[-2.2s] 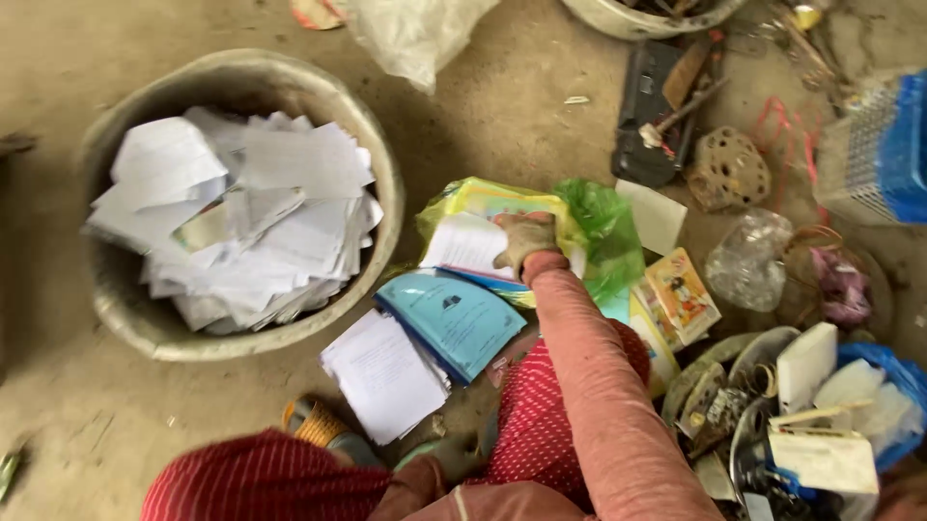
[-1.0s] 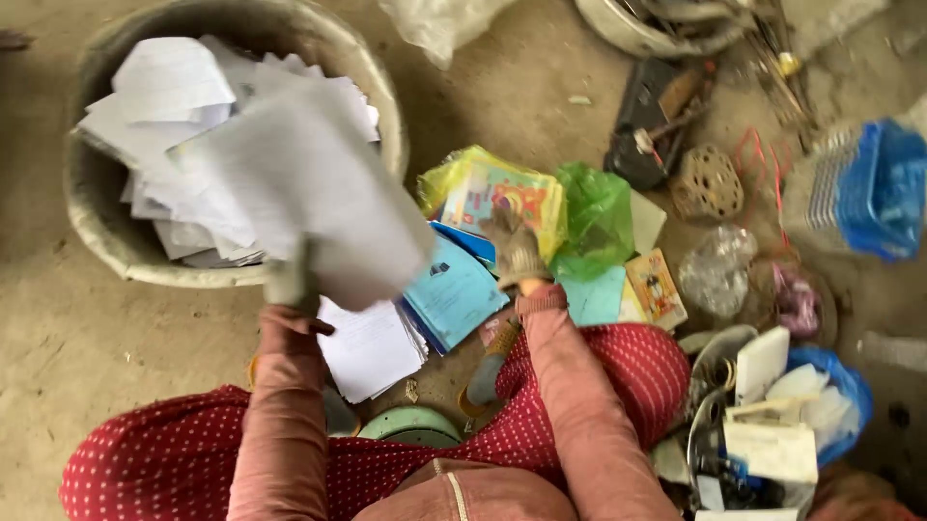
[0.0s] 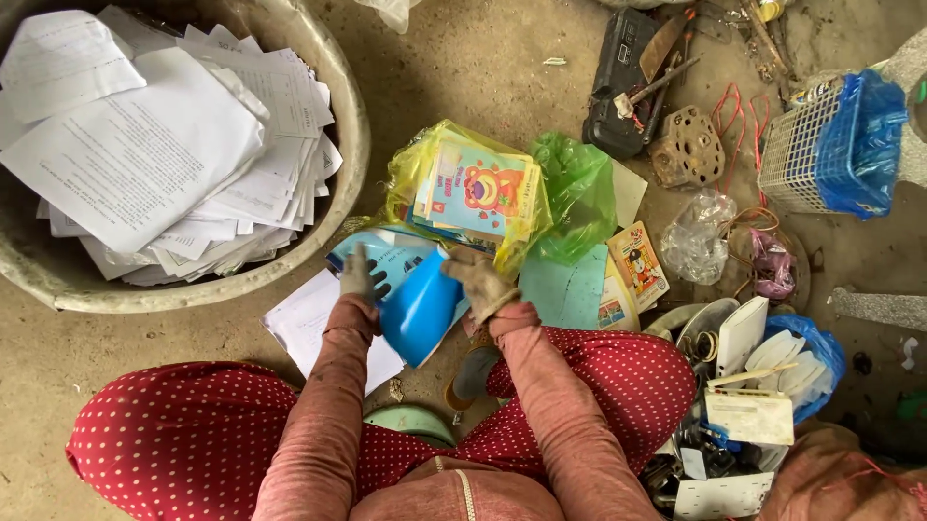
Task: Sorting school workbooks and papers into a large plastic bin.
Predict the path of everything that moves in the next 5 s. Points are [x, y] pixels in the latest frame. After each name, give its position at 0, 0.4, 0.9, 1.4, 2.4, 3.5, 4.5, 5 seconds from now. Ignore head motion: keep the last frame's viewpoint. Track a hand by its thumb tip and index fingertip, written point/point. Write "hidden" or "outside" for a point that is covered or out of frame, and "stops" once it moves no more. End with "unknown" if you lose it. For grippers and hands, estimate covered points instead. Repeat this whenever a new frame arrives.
bright blue notebook cover: [420, 308] [455, 259] [599, 273] [586, 308] stops
light blue workbook (cover): [380, 263] [380, 263] [380, 263] [431, 295] [354, 291] [370, 354] [417, 298] [404, 336]
left hand: [359, 244]/[360, 249] [410, 259]/[424, 261] [403, 256]/[390, 207] [416, 251]/[417, 246] [358, 302]/[368, 277] [423, 401]/[432, 390] [401, 358]/[412, 362] [486, 401]/[475, 349]
right hand: [457, 268]/[448, 251] [508, 256]/[508, 245] [613, 271]/[627, 246] [495, 280]/[496, 247] [383, 384]/[391, 291] [460, 463]/[428, 317] [558, 285]/[589, 266] [467, 381]/[470, 334]

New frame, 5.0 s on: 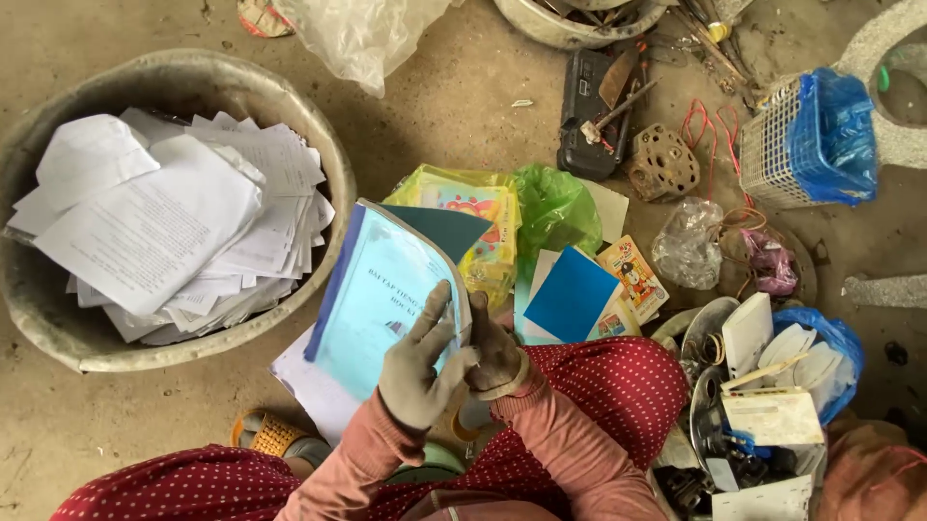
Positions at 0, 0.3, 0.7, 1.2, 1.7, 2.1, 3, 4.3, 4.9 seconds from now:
light blue workbook (cover): [388, 301] [382, 306] [396, 313] [391, 322] [386, 318] [392, 285] [490, 213] [574, 318] [574, 405]
white page block with contents page: hidden hidden hidden hidden hidden hidden hidden [673, 266] [552, 276]
left hand: [467, 349]/[457, 312] [471, 357]/[456, 319] [459, 339]/[452, 357] [465, 349]/[463, 357] [462, 348]/[461, 344] [445, 327]/[443, 324] [468, 296]/[464, 241] [528, 322]/[497, 316] [537, 375]/[499, 361]
right hand: [451, 340]/[447, 295] [444, 327]/[451, 281] [460, 328]/[493, 281] [501, 287]/[459, 272] [487, 293]/[455, 277] [439, 336]/[411, 268] [564, 283]/[555, 255] [736, 212]/[736, 201] [576, 286]/[584, 229]

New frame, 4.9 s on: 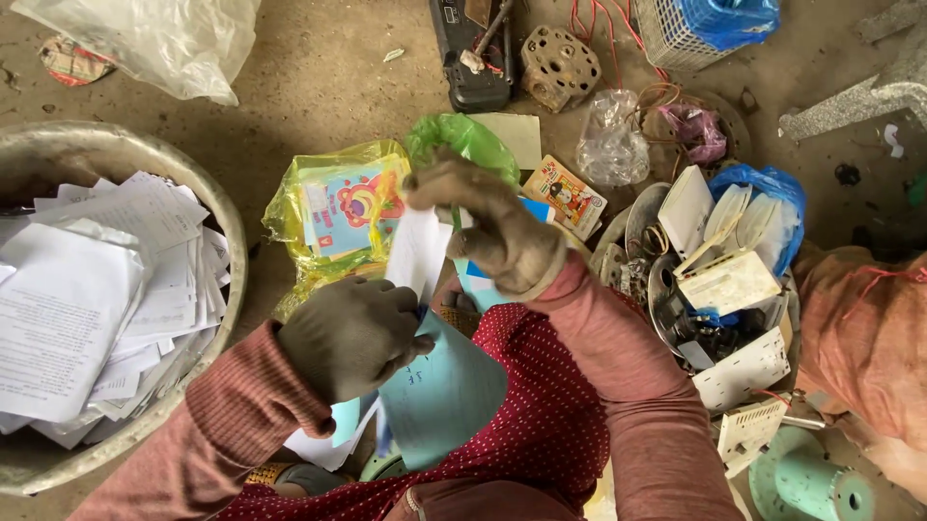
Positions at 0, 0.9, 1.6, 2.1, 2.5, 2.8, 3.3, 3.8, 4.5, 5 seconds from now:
light blue workbook (cover): [435, 379] [434, 332] [434, 179] [430, 356] [381, 356] [388, 357] [434, 306] [362, 347] stops
white page block with contents page: [420, 249] [571, 188] [664, 126] [378, 272] outside stops
pink bear notebook (cover): [355, 205] [355, 205] [355, 205] [355, 205] [355, 205] [355, 205] [355, 205] [355, 205] [340, 231] [227, 370]
left hand: [433, 352]/[396, 352] [401, 406]/[398, 402] [463, 308]/[475, 260] [429, 410]/[433, 349] [417, 385]/[419, 368] [419, 351]/[427, 337] [398, 358]/[392, 343] [366, 370]/[357, 350] [260, 372]/[249, 359] [222, 386]/[219, 319]
right hand: [427, 254]/[406, 197] [668, 85]/[650, 95] [796, 161]/[764, 176] [460, 130]/[461, 151] [297, 347]/[274, 304] [466, 347]/[432, 330] [532, 262]/[538, 231] [325, 297]/[312, 265] [370, 251]/[355, 237] [327, 300]/[300, 256]

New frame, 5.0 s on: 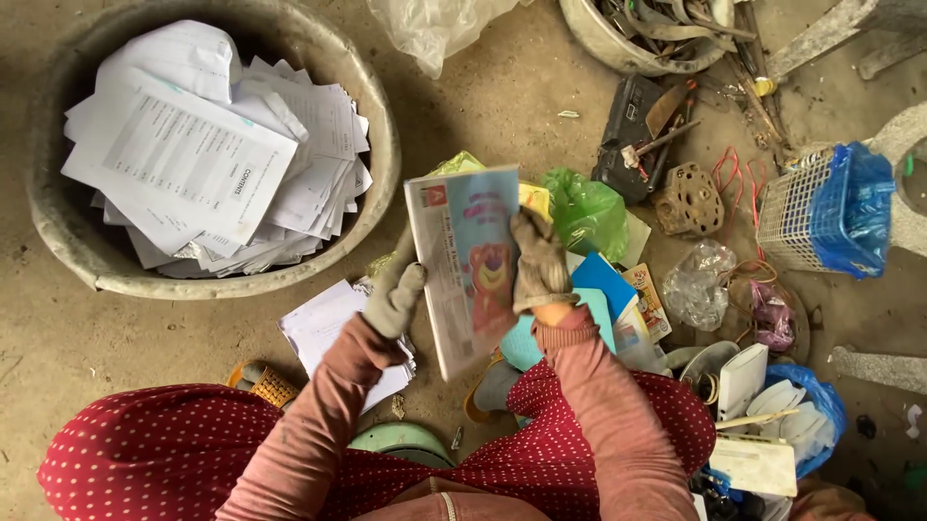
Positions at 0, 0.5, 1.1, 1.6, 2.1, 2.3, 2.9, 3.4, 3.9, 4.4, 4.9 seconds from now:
pink bear notebook (cover): [471, 268] [511, 288] [436, 234] [532, 214] [656, 179] [661, 206] [608, 287] stops
white notebook pages: hidden hidden hidden hidden [432, 284] [435, 341] [376, 299] stops
orange notebook with watermelon cartoon back (cover): hidden [502, 197] [502, 197] [502, 197] [502, 197] [502, 197] [502, 197] [492, 204] [482, 236] [469, 257] [454, 211]
left hand: [420, 276]/[414, 219] [446, 275]/[469, 278] [391, 265]/[391, 249] [469, 300]/[442, 247] [315, 257]/[317, 244] [353, 293]/[348, 292] [369, 292]/[352, 265] [384, 289]/[366, 257] [423, 267]/[416, 243] [432, 257]/[438, 259] [376, 239]/[371, 218]
right hand: [518, 257]/[520, 211] [510, 293]/[476, 265] [519, 290]/[488, 272] [497, 308]/[484, 272] [648, 254]/[672, 229] [645, 276]/[668, 259] [447, 246]/[458, 210] [475, 247]/[482, 218] [504, 221]/[497, 196] [482, 244]/[446, 246] [488, 291]/[464, 281]

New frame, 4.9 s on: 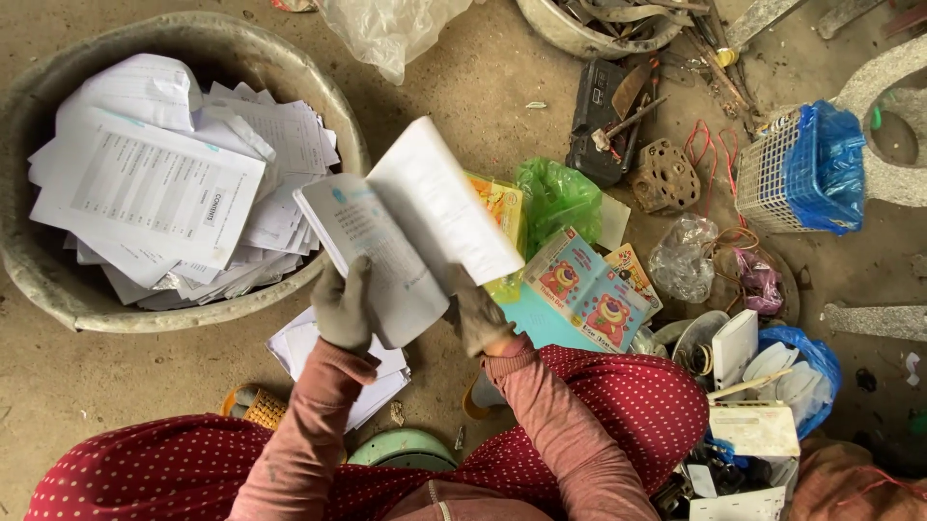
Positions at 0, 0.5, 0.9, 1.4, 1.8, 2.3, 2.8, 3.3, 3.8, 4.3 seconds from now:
orange notebook with watermelon cartoon back (cover): [410, 234] [512, 226] [514, 244] [587, 243] stops
notebook pages with blue cartoon: hidden hidden [373, 281] [347, 319] stops
orange notebook with watermelon cartoon back (cover): [495, 210] [495, 210] [495, 210] [495, 210] [480, 182] [464, 181] [467, 273] [453, 279] [446, 223] [532, 204]
left hand: [354, 261]/[348, 240] [436, 301]/[427, 253] [335, 266]/[334, 259] [325, 306]/[302, 281] [353, 315]/[344, 286] [388, 284]/[365, 252] [401, 272]/[430, 268] [418, 270]/[432, 268] [389, 254]/[385, 245] [457, 280]/[446, 242]
right hand: [476, 302]/[451, 293] [463, 281]/[449, 280] [576, 236]/[579, 229] [551, 260]/[582, 223] [437, 258]/[451, 205] [475, 231]/[469, 219] [502, 266]/[505, 236] [485, 262]/[454, 261] [515, 272]/[485, 262] [483, 275]/[474, 264]

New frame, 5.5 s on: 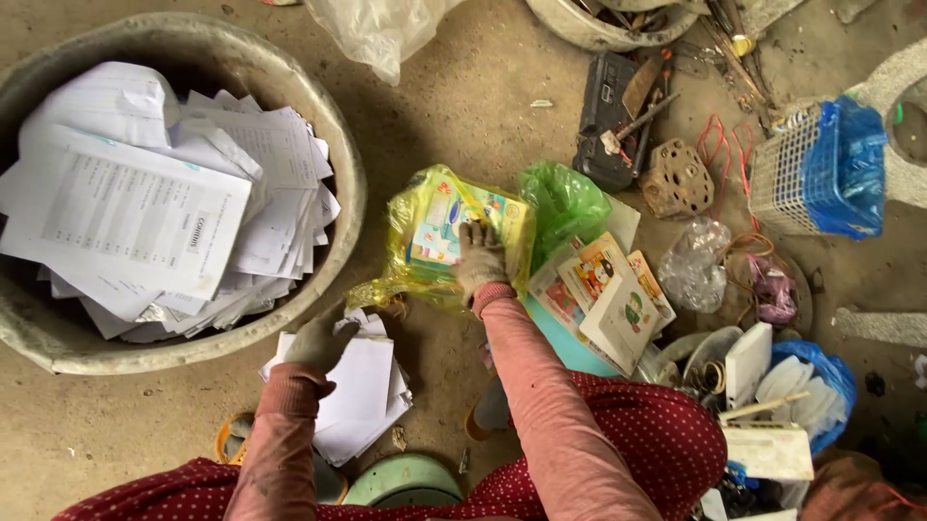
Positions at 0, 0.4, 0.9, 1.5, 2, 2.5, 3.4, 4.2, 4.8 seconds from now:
notebook with crab cartoon back (cover): [463, 227] [459, 229] [411, 257] [427, 326] [400, 266] [523, 253] [613, 257] [586, 293] [586, 293]
orange cartoon notebook: hidden hidden hidden [460, 208] [460, 208] [460, 208] [460, 208] [460, 208] [436, 204]
left hand: [355, 324]/[339, 298] [369, 314]/[352, 286] [376, 284]/[353, 251] [411, 289]/[404, 259] [369, 274]/[353, 255] [444, 330]/[426, 265] [317, 298]/[322, 289] [363, 317]/[351, 290] [361, 297]/[347, 272]
right hand: [447, 266]/[459, 220] [469, 250]/[471, 235] [479, 232]/[475, 230] [462, 299]/[447, 274] [483, 300]/[468, 265] [460, 308]/[450, 286] [573, 308]/[639, 275] [430, 243]/[455, 191] [451, 245]/[440, 217]

